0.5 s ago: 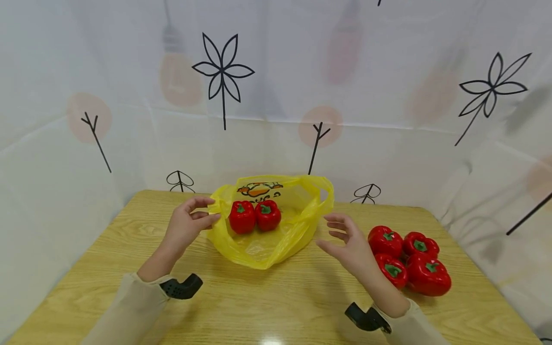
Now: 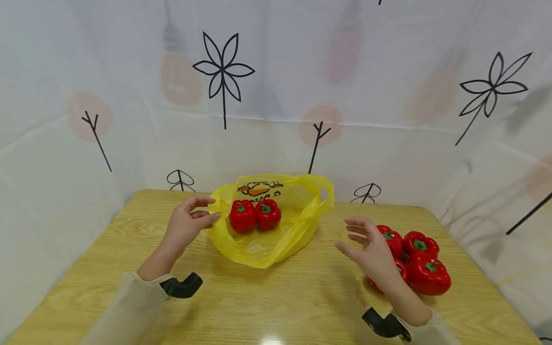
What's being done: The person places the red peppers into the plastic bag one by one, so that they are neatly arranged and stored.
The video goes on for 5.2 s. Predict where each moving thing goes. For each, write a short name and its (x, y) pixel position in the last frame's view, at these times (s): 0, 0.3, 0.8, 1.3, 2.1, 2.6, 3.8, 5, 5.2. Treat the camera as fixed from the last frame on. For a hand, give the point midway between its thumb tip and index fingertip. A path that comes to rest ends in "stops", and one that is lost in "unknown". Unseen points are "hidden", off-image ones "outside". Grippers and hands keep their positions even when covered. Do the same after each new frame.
red bell pepper: (387, 273) (387, 273) (387, 273) (387, 273) (387, 273) (384, 272) (368, 274) (355, 247) (349, 244)
right hand: (349, 232) (359, 232) (370, 236) (380, 241) (394, 249) (387, 257) (374, 268) (365, 242) (360, 237)

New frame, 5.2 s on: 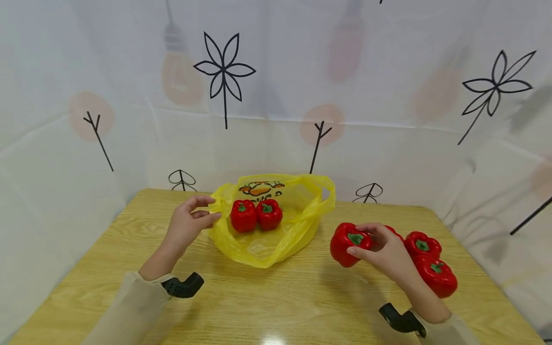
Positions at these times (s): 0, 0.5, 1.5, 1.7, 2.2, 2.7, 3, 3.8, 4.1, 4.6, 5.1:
red bell pepper: (350, 244) (340, 232) (314, 209) (309, 204) (296, 193) (286, 190) (289, 196) (295, 212) stops
right hand: (362, 237) (350, 227) (323, 204) (318, 200) (302, 189) (292, 185) (295, 190) (301, 205) (302, 201) (306, 194) (306, 194)

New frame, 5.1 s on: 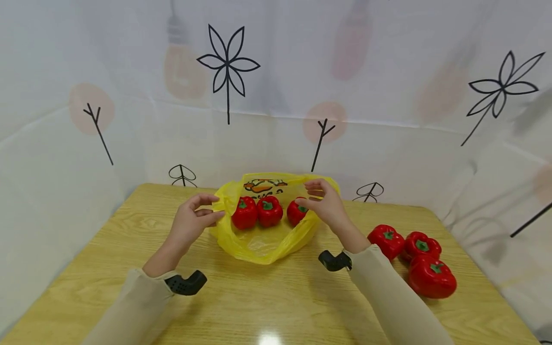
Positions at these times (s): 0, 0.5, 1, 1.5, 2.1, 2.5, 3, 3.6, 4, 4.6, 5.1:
red bell pepper: (386, 241) (386, 241) (386, 241) (386, 241) (386, 241) (386, 241) (386, 241) (386, 241) (384, 246) (365, 237) (368, 231)
right hand: (309, 193) (313, 198) (324, 210) (337, 217) (357, 223) (372, 224) (385, 225) (397, 224) (393, 228) (382, 233) (385, 226)

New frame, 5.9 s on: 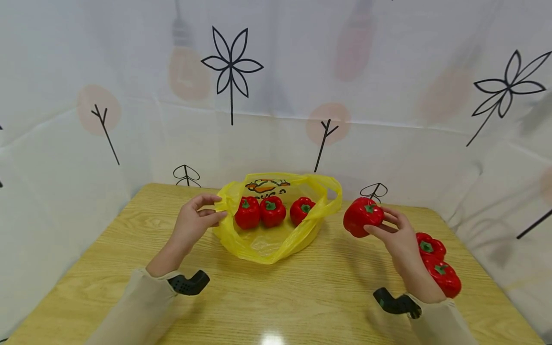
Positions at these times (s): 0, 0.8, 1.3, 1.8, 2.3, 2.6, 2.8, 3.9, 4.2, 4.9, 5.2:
red bell pepper: (363, 218) (346, 206) (330, 200) (312, 197) (298, 195) (287, 195) (283, 196) (254, 215) (250, 227) (252, 233) (256, 234)
right hand: (383, 213) (366, 203) (349, 198) (331, 195) (315, 192) (304, 192) (299, 193) (269, 212) (264, 222) (267, 229) (271, 225)

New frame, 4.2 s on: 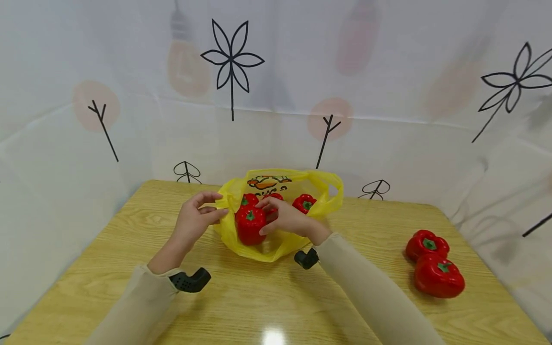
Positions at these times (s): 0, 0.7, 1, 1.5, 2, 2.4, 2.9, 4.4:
right hand: (265, 220) (268, 226) (272, 223) (283, 213) (292, 219) (300, 225) (313, 234) (363, 242)

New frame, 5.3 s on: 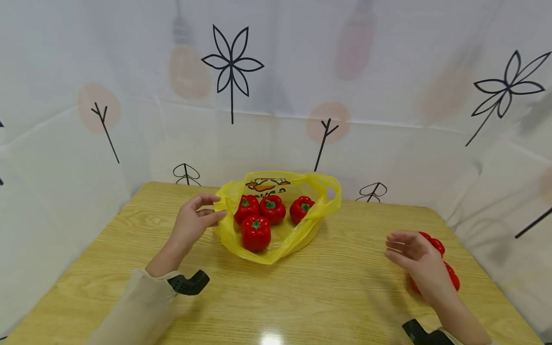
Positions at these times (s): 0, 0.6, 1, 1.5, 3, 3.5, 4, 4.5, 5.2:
red bell pepper: (440, 276) (440, 276) (440, 276) (440, 276) (434, 276) (428, 274) (425, 263) (414, 251) (394, 240)
right hand: (395, 244) (416, 245) (429, 244) (447, 247) (442, 268) (441, 267) (438, 258) (424, 241) (406, 231)

